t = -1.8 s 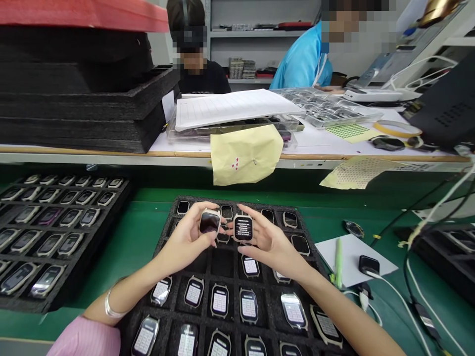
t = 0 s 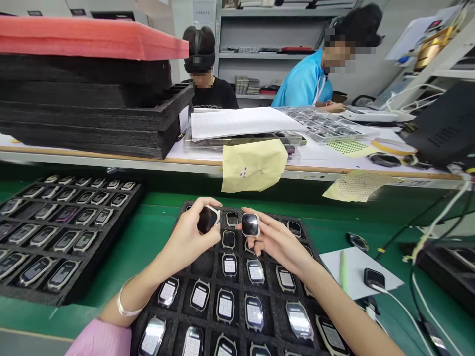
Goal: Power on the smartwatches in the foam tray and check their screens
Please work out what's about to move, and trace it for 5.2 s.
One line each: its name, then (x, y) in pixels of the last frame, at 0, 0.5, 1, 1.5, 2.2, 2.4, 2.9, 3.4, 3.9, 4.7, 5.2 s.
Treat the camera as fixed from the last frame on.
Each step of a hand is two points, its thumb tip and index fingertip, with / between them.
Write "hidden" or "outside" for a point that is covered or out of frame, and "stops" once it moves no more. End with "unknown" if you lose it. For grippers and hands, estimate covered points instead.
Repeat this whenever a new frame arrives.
silver smartwatch: (209, 219) (228, 222) (230, 233) (230, 235) (232, 234) (232, 235) (233, 229) (231, 226) (232, 228) (212, 230) (198, 237)
silver smartwatch: (251, 224) (271, 229) (271, 235) (264, 236) (262, 236) (261, 237) (259, 233) (258, 228) (259, 232) (248, 234) (245, 234)
left hand: (219, 223)/(221, 206) (234, 229)/(235, 209) (233, 242)/(239, 225) (235, 242)/(240, 226) (236, 240)/(242, 223) (236, 242)/(243, 226) (241, 243)/(238, 216) (231, 237)/(233, 215) (234, 234)/(236, 219) (219, 231)/(220, 218) (202, 252)/(205, 230)
right hand: (257, 221)/(244, 208) (277, 225)/(256, 213) (277, 234)/(257, 217) (271, 234)/(252, 218) (266, 235)/(248, 218) (266, 236)/(249, 219) (263, 229)/(249, 215) (261, 228)/(251, 211) (260, 229)/(252, 210) (254, 231)/(244, 209) (253, 231)/(240, 214)

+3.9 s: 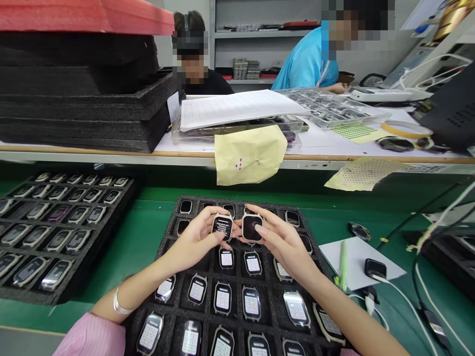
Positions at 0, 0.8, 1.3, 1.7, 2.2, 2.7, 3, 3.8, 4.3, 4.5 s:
silver smartwatch: (222, 226) (202, 228) (191, 234) (171, 249) stops
silver smartwatch: (252, 228) (241, 231) (238, 231) (236, 231) (239, 239) (245, 236) (244, 236) (247, 239) stops
silver smartwatch: (182, 226) (182, 226) (182, 226) (182, 226) (183, 221) (213, 220) (212, 228) (218, 237) (217, 237) (214, 235)
left hand: (227, 231)/(229, 215) (211, 228)/(212, 214) (196, 248)/(199, 226) (183, 254)/(184, 235) (194, 219)/(192, 222) (227, 223)/(228, 204) (224, 233)/(226, 210) (226, 244)/(232, 219) (225, 243)/(232, 219) (224, 240)/(230, 215)
right hand: (255, 224)/(247, 204) (249, 227)/(239, 203) (247, 227)/(235, 208) (244, 223)/(232, 212) (247, 236)/(235, 221) (253, 229)/(239, 215) (253, 231)/(239, 216) (254, 238)/(243, 220) stops

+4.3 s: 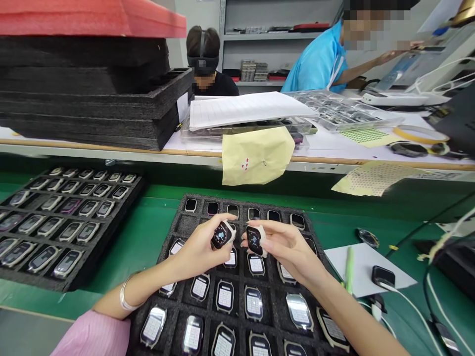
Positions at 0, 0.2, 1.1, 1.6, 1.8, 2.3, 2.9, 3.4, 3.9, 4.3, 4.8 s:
silver smartwatch: (255, 239) (255, 239) (254, 234) (254, 230) (254, 231) (253, 233) (208, 251) (204, 253) stops
silver smartwatch: (223, 234) (220, 232) (220, 229) (221, 223) (221, 224) (222, 227) (199, 226) (186, 219) (184, 224) stops
silver smartwatch: (224, 229) (224, 229) (224, 229) (224, 229) (224, 229) (224, 229) (224, 229) (223, 227) (231, 227) (239, 218) (255, 222)
silver smartwatch: (208, 227) (208, 227) (208, 227) (208, 227) (208, 227) (208, 227) (208, 227) (208, 227) (208, 227) (210, 229) (221, 217)
left hand: (230, 241)/(237, 218) (229, 238)/(235, 214) (232, 238)/(233, 216) (222, 227)/(228, 210) (222, 228)/(228, 210) (225, 234)/(231, 212) (208, 226)/(212, 211) (197, 229)/(199, 205) (195, 235)/(193, 216) (216, 226)/(213, 225) (226, 206)/(232, 203)
right hand: (259, 239)/(248, 220) (260, 240)/(248, 222) (261, 232)/(249, 217) (258, 227)/(247, 207) (258, 229)/(248, 207) (252, 236)/(246, 210) (208, 264)/(199, 235) (223, 230)/(221, 229) (228, 228)/(229, 230) (245, 215)/(238, 200) (262, 220)/(247, 206)

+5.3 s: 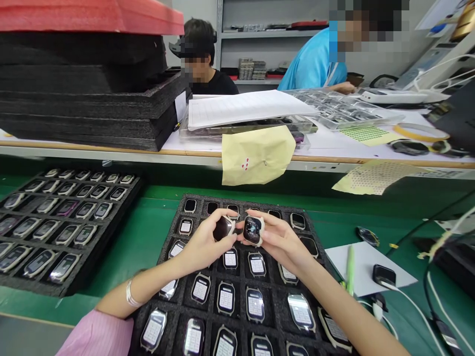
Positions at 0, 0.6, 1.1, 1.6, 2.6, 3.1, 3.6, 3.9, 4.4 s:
silver smartwatch: (253, 229) (252, 235) (257, 234) (256, 236) (252, 233) (256, 231) (257, 233) (250, 234) (226, 234)
silver smartwatch: (224, 228) (226, 235) (225, 233) (225, 235) (226, 227) (222, 225) (224, 228) (219, 226) (210, 227)
left hand: (236, 234)/(238, 215) (233, 239)/(240, 220) (233, 238)/(238, 220) (233, 241)/(240, 225) (236, 237)/(234, 209) (224, 229)/(230, 211) (227, 233)/(234, 214) (223, 230)/(228, 209) (219, 223)/(220, 212)
right hand: (261, 230)/(248, 211) (259, 236)/(247, 216) (262, 235)/(250, 215) (261, 238)/(249, 218) (259, 230)/(245, 212) (257, 229)/(247, 207) (254, 231)/(248, 209) (246, 247)/(239, 214) (226, 240)/(222, 222)

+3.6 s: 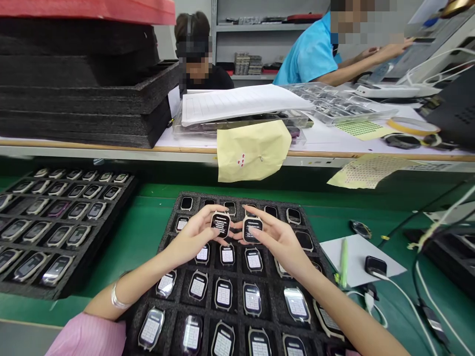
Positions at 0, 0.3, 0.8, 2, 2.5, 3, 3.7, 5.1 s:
silver smartwatch: (253, 229) (246, 230) (223, 231) (225, 232) (225, 232) hidden hidden hidden
silver smartwatch: (220, 224) (215, 223) (205, 224) (202, 227) stops
silver smartwatch: hidden hidden hidden (252, 233) (237, 209) (230, 216) (230, 225) (230, 224)
purple smartwatch: hidden hidden hidden (283, 227) (272, 199) (270, 218) (267, 227) (265, 230)
left hand: (223, 229)/(230, 210) (219, 227)/(224, 206) (215, 220)/(216, 209) (260, 236)/(256, 229) (245, 204)/(244, 208) (242, 223)/(243, 202) (239, 231)/(245, 209) (240, 231)/(244, 205)
right hand: (250, 227)/(244, 205) (242, 243)/(236, 210) (223, 236)/(218, 218) (270, 215)/(271, 217) (280, 198)/(270, 178) (279, 213)/(259, 197) (273, 230)/(258, 206) (270, 237)/(256, 212)

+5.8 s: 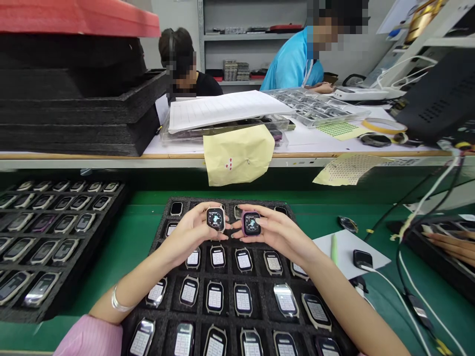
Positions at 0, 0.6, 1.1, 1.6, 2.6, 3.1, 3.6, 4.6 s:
silver smartwatch: (215, 220) (219, 224) (212, 227) (214, 231) (211, 231) (212, 232) (213, 232) (217, 223)
purple smartwatch: (251, 223) (254, 223) (250, 227) (246, 236) (248, 237) (248, 237) (249, 239) (249, 224)
left hand: (220, 230)/(223, 206) (224, 233)/(226, 211) (221, 234)/(226, 213) (223, 237)/(228, 214) (221, 236)/(226, 217) (223, 236)/(228, 218) (223, 236)/(228, 217) (219, 228)/(226, 207)
right hand: (255, 218)/(239, 205) (257, 223)/(247, 200) (253, 230)/(244, 210) (250, 246)/(238, 221) (253, 243)/(240, 220) (252, 242)/(239, 220) (253, 242)/(240, 220) (251, 222)/(242, 204)

